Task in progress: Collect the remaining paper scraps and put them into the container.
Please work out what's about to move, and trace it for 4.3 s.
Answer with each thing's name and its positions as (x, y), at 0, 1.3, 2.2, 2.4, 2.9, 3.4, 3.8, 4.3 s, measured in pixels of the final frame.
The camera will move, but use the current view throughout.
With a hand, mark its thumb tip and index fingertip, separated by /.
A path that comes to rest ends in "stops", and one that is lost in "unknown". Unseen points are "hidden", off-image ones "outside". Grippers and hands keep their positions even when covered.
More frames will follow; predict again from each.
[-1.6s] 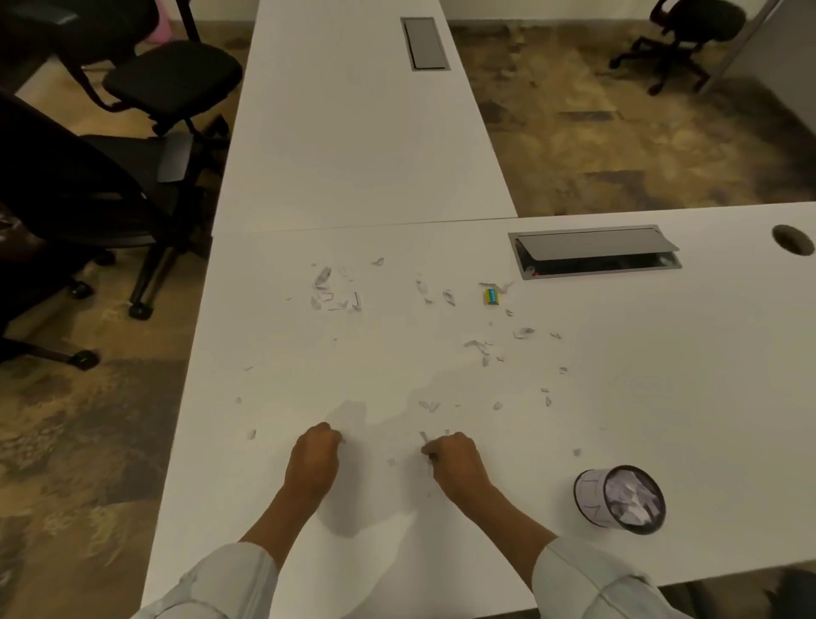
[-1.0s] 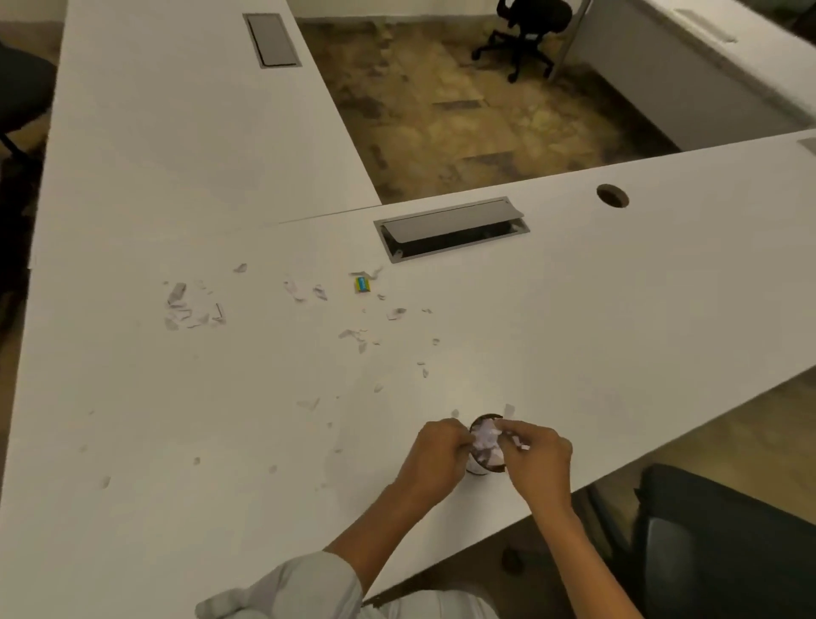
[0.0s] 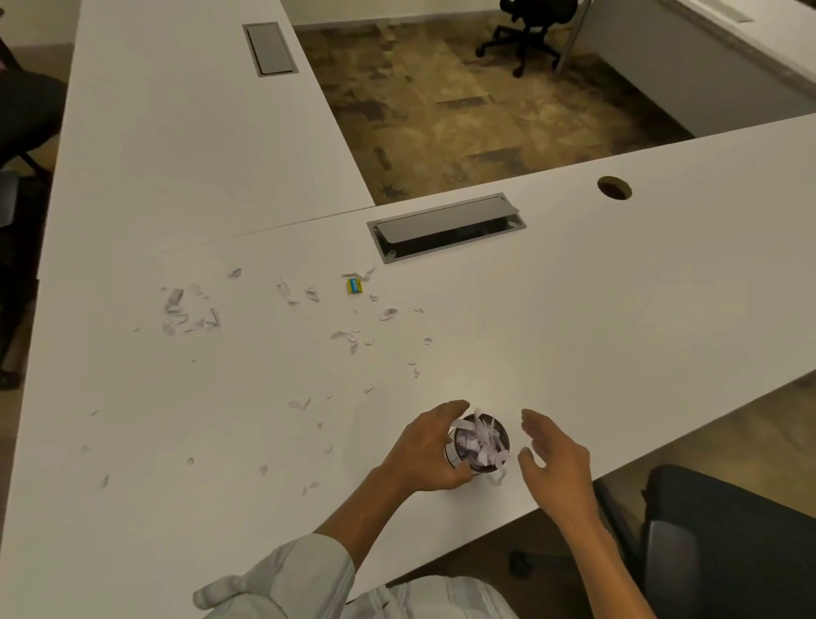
left hand: (475, 465)/(464, 402) (450, 473)/(447, 412) (462, 483)/(460, 415) (451, 487)/(450, 416) (448, 468)/(445, 429) (462, 433)/(461, 432) (467, 453)/(465, 437) (454, 474)/(456, 442)
right hand: (525, 452)/(524, 414) (539, 451)/(545, 444) (452, 478)/(472, 434) (443, 475)/(469, 444) (492, 466)/(504, 443) (503, 514)/(511, 491) (507, 508)/(515, 486) (498, 504)/(508, 482)

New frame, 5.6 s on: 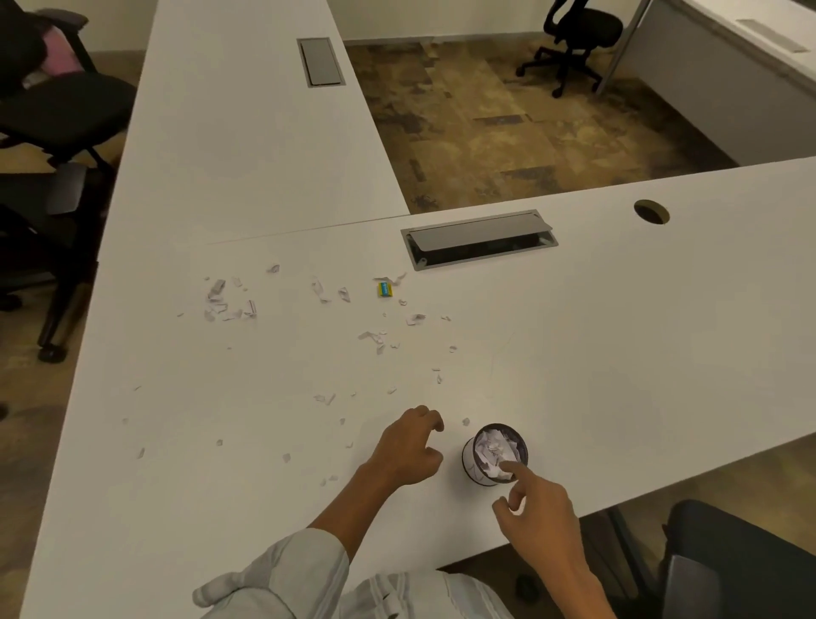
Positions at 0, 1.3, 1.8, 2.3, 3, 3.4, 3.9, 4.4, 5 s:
small yellow, green and blue wrapper: (385, 290) (385, 290) (385, 290) (385, 290) hidden hidden (509, 445) (530, 448) (510, 454)
bunch of white paper scraps: (228, 301) (228, 301) (228, 301) (228, 301) (280, 356) (293, 390) (450, 435) (502, 450) (497, 446)
left hand: (430, 450)/(438, 427) (253, 441)/(191, 430) (202, 367)/(131, 382) (243, 319)/(200, 288) (263, 412)/(277, 380) (283, 407)/(299, 409) (453, 439)/(461, 436) (509, 466)/(506, 437) (486, 448)/(490, 423)
right hand: (497, 499)/(498, 464) (344, 394)/(374, 366) (407, 311)/(438, 308) (353, 290)/(378, 265) (390, 427)/(370, 396) (380, 412)/(370, 409) (501, 425)/(500, 416) (513, 445)/(513, 429) (534, 466)/(541, 434)

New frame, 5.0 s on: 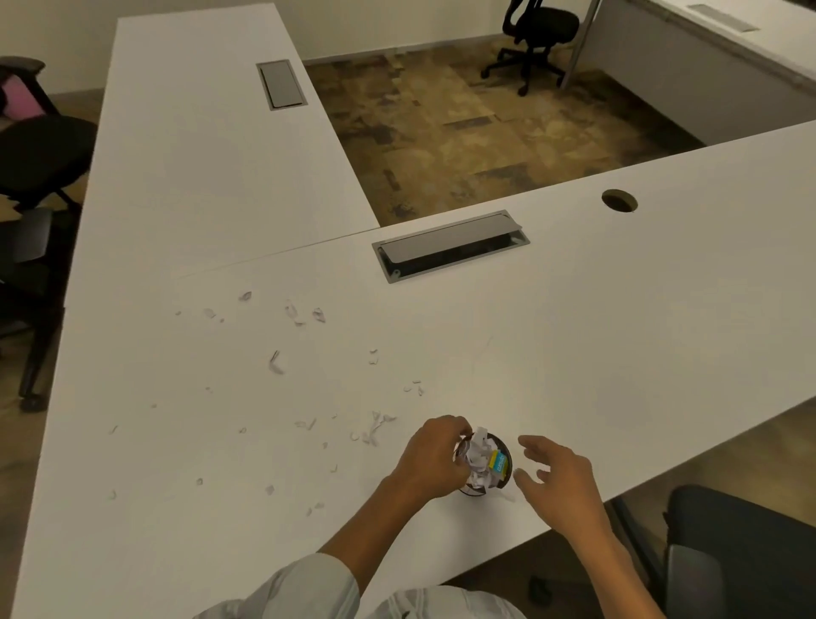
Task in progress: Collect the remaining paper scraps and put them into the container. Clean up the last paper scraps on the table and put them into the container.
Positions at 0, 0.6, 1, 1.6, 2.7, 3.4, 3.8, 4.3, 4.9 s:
left hand: (466, 460)/(469, 433) (462, 500)/(480, 441) (445, 482)/(457, 441) (424, 487)/(432, 452) (396, 485)/(403, 456) (303, 488)/(287, 461) (227, 538)/(183, 518) (188, 514)/(109, 507) (166, 421)/(112, 428)
right hand: (515, 473)/(520, 439) (490, 497)/(491, 457) (500, 509)/(495, 488) (492, 508)/(486, 482) (485, 475)/(482, 476) (434, 450)/(430, 429) (375, 451)/(414, 417) (295, 450)/(320, 417) (225, 329)/(225, 315)

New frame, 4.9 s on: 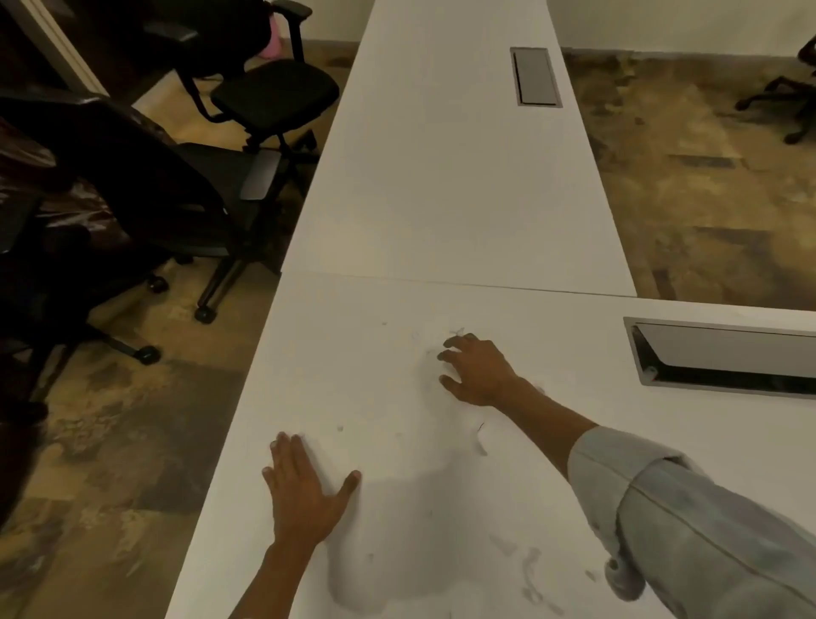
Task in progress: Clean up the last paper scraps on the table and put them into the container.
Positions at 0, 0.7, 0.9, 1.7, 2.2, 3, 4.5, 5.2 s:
left hand: (360, 471)/(298, 438) (381, 459)/(338, 426) (412, 480)/(369, 433) (367, 484)/(322, 436) (353, 471)/(303, 430) (385, 532)/(340, 498) (442, 582)/(395, 488) (456, 572)/(439, 515)
right hand: (441, 375)/(440, 353) (470, 343)/(465, 339) (488, 377)/(481, 375) (445, 378)/(435, 347) (378, 470)/(391, 423) (374, 515)/(376, 466) (531, 429)/(535, 385) (496, 599)/(472, 549)

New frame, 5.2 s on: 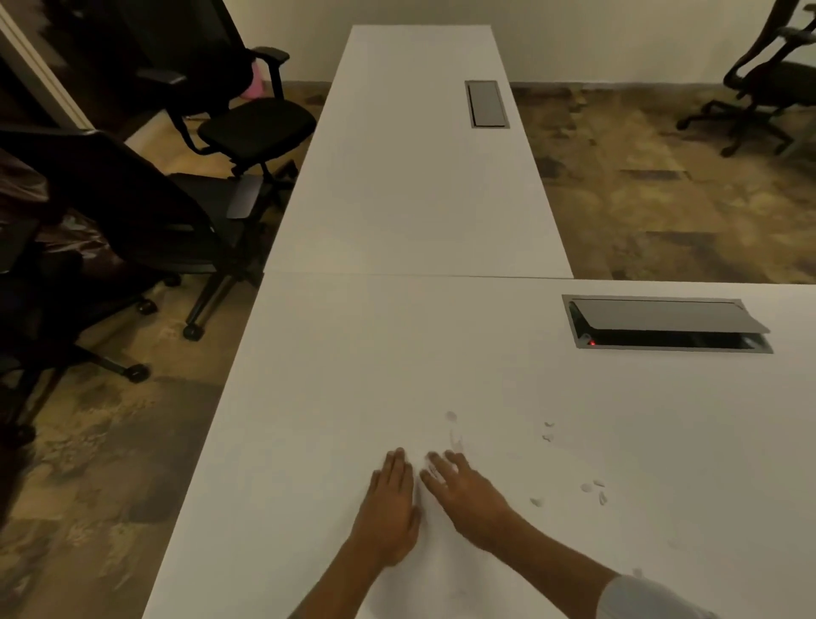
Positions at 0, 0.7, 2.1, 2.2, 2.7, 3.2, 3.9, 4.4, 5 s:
left hand: (416, 500)/(403, 460) (370, 604)/(395, 582) outside outside outside (565, 593)/(543, 582) (443, 595)/(373, 514) (442, 586)/(377, 501) (435, 470)/(403, 394)
right hand: (455, 530)/(434, 491) (492, 518)/(488, 515) outside outside outside outside (521, 554)/(570, 532) (560, 491)/(607, 485) (512, 431)/(554, 417)

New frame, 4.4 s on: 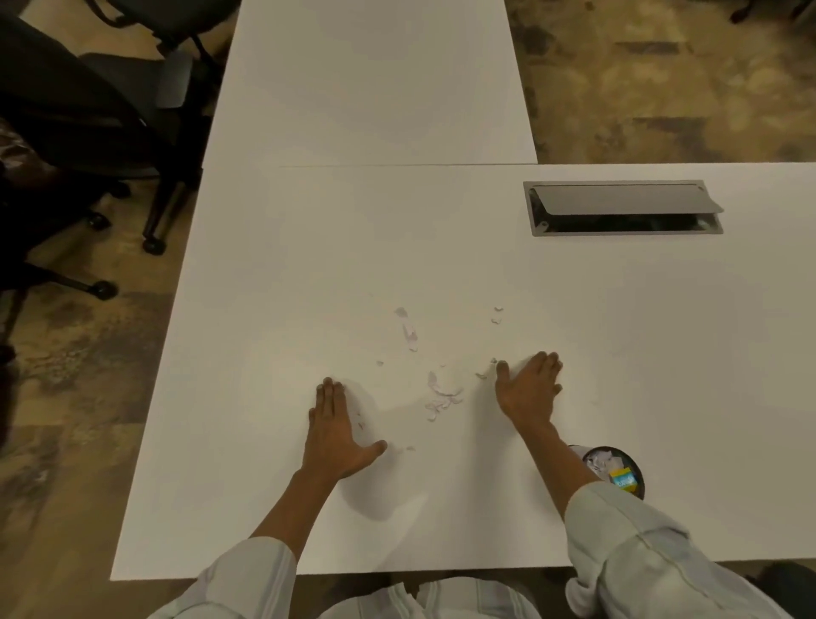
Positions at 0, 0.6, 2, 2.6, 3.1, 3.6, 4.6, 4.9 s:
small pile of white paper scraps: (442, 394) (442, 394) (428, 392) (459, 405) (646, 481) (623, 473) (602, 477) (602, 477)
left hand: (391, 443)/(334, 382) (385, 352)/(356, 285) (335, 452)/(362, 403) (359, 430)/(375, 429) (597, 469)/(603, 463) (626, 486)/(615, 463) (597, 489)/(605, 456) (595, 498)/(603, 454)
right hand: (503, 365)/(547, 358) (461, 315)/(504, 302) (449, 450)/(433, 411) (458, 406)/(454, 401) (640, 472)/(635, 464) (631, 481)/(634, 457) (603, 538)/(609, 494) (630, 539)/(634, 505)

